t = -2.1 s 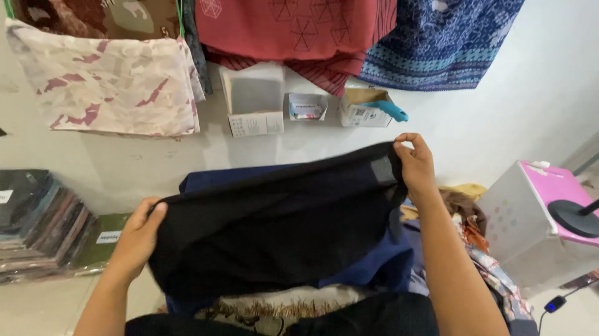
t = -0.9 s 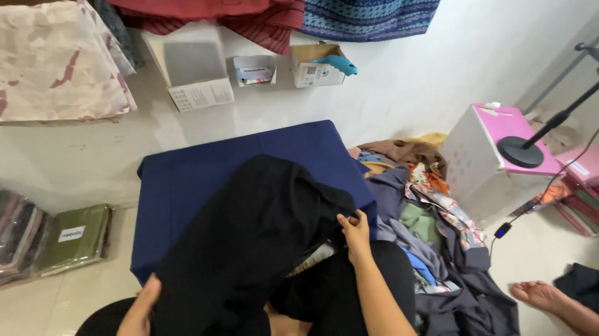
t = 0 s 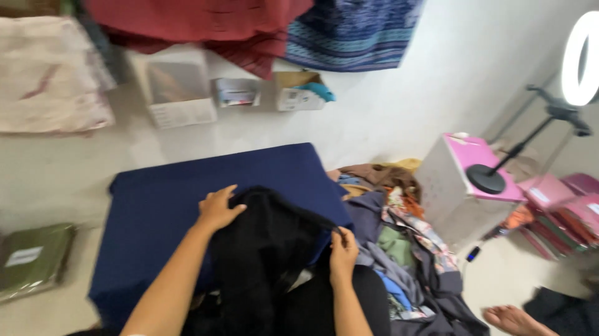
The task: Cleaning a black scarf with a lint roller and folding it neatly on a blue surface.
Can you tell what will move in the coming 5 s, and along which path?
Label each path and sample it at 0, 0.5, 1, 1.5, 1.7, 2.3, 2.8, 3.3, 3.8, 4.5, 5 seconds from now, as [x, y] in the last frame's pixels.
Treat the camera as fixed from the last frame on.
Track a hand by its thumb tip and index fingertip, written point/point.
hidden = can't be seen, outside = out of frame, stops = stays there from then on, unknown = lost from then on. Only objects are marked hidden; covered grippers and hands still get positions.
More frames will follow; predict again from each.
black scarf: [262, 254] [276, 263] [259, 280] [241, 279] [207, 288] [219, 312] [215, 225] [217, 225] [214, 228] [206, 239] [221, 262]
left hand: [241, 206]/[235, 188] [216, 218]/[213, 214] [119, 321]/[117, 313] outside unknown
right hand: [335, 233]/[334, 228] [364, 222]/[364, 217] [448, 132]/[445, 124] [475, 84]/[474, 82] [578, 91]/[578, 80] [556, 167]/[537, 146] [332, 124]/[338, 123] [296, 154]/[304, 158] [294, 162]/[287, 157] [344, 204]/[340, 218] [334, 245]/[339, 250]

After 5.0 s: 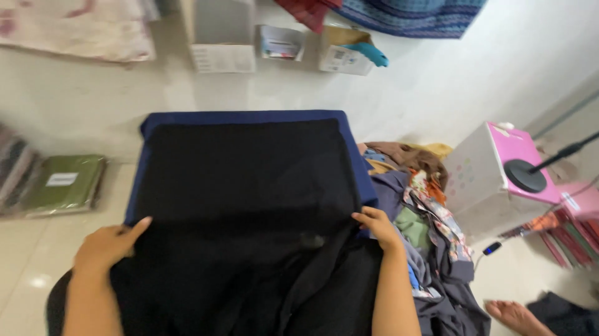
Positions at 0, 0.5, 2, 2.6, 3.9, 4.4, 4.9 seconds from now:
black scarf: [245, 215] [248, 225] [243, 164] [233, 176] stops
blue lint roller: [367, 52] [367, 52] [367, 52] [351, 38] [231, 217] [167, 124] [233, 195]
left hand: [146, 220]/[133, 248] [137, 236]/[129, 234] [173, 174]/[158, 150] [163, 158]/[150, 140] [107, 147]/[110, 138] [152, 166]/[148, 155] [162, 167]/[152, 153]
right hand: [356, 215]/[361, 221] [365, 213]/[366, 209] [334, 152]/[346, 141] [369, 45]/[372, 30] [251, 233]/[243, 220] [177, 137]/[178, 129] [249, 217]/[243, 198]

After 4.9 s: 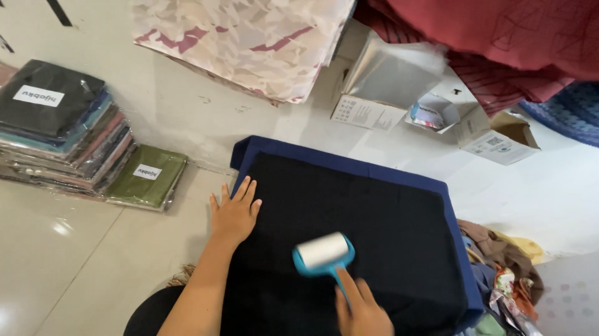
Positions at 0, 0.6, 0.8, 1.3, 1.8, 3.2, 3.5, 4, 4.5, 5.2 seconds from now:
blue lint roller: [328, 261] [324, 165] [330, 187] [375, 246] [365, 197] [443, 306] [438, 223] [451, 253] [454, 252] [493, 205]
left hand: [259, 202]/[251, 182] [278, 215]/[268, 189] [278, 214]/[269, 188] [279, 214]/[268, 190] [278, 215]/[267, 191] [272, 221]/[263, 194] [268, 220]/[259, 194] [257, 220]/[244, 197] [246, 221]/[238, 196] [251, 222]/[248, 196]
right hand: [341, 296]/[340, 271] [330, 179]/[334, 170] [338, 203]/[342, 191] [384, 276]/[392, 255] [374, 214]/[378, 203] outside/[467, 320] [448, 240]/[455, 229] [468, 278]/[472, 261] [470, 274]/[475, 257] [527, 236]/[523, 214]

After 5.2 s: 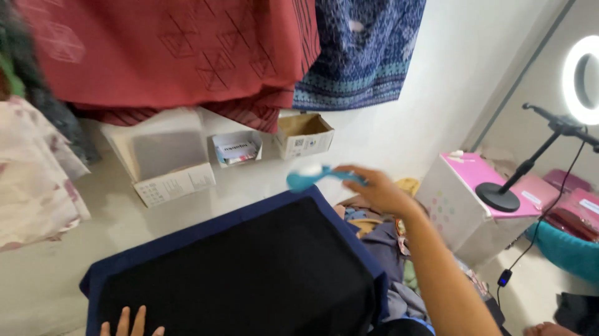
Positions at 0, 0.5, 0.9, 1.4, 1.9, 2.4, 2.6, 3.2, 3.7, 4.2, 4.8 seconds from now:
black scarf: [243, 278] [243, 278] [243, 278] [251, 335] outside outside outside [233, 303] [226, 270] [229, 271] [233, 306]
blue lint roller: [320, 176] [310, 122] [313, 129] stops
left hand: [162, 327]/[143, 305] [172, 314]/[152, 296] [118, 326]/[102, 307] outside outside outside outside [28, 267]/[38, 267] [114, 249]/[104, 253] [115, 254]/[95, 258] outside
right hand: [347, 187]/[337, 172] [325, 125]/[323, 119] [363, 215]/[358, 227] [373, 268]/[367, 272] [361, 280]/[359, 280] [365, 297]/[362, 291] [380, 292]/[379, 293] [345, 157]/[344, 159] [304, 183]/[309, 186] [305, 182]/[314, 179] [331, 288]/[353, 303]

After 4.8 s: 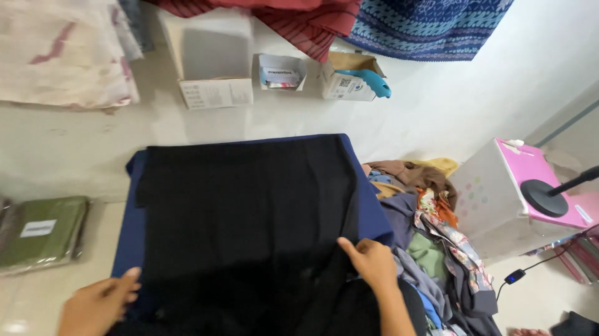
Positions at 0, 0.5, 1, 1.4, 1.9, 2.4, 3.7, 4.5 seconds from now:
black scarf: [248, 229] [265, 239] [265, 238] [265, 241] [256, 239] [251, 222] [235, 205] [235, 205]
blue lint roller: [369, 81] [369, 81] [369, 81] [369, 81] [369, 81] [369, 81] [216, 234] [250, 257]
left hand: [132, 273]/[134, 297] [160, 286]/[151, 296] [143, 294]/[145, 299] [130, 290]/[137, 296] [129, 283]/[113, 276] [177, 224]/[171, 206] [146, 211]/[142, 198] [162, 211]/[150, 191]
right hand: [342, 241]/[359, 260] [393, 241]/[384, 240] [385, 236]/[383, 238] [386, 237]/[386, 239] [381, 233]/[390, 226] [317, 202]/[320, 187] [238, 250]/[229, 230] [274, 274]/[264, 255]

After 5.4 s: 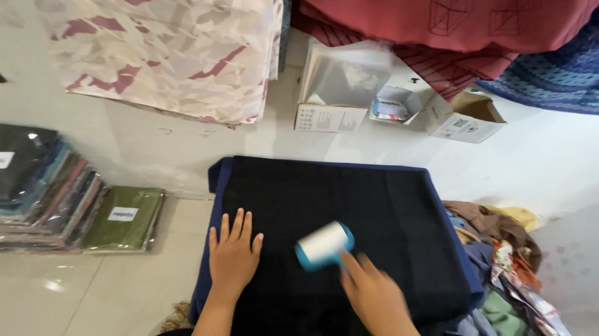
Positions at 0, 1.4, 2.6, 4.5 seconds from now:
blue lint roller: [328, 250] [417, 263] [449, 228] [493, 106]
left hand: [260, 237]/[246, 215] [255, 241]/[241, 221] [246, 244]/[231, 225] unknown
right hand: [346, 276]/[343, 254] [430, 290]/[436, 269] [460, 249]/[464, 232] [519, 111]/[508, 106]

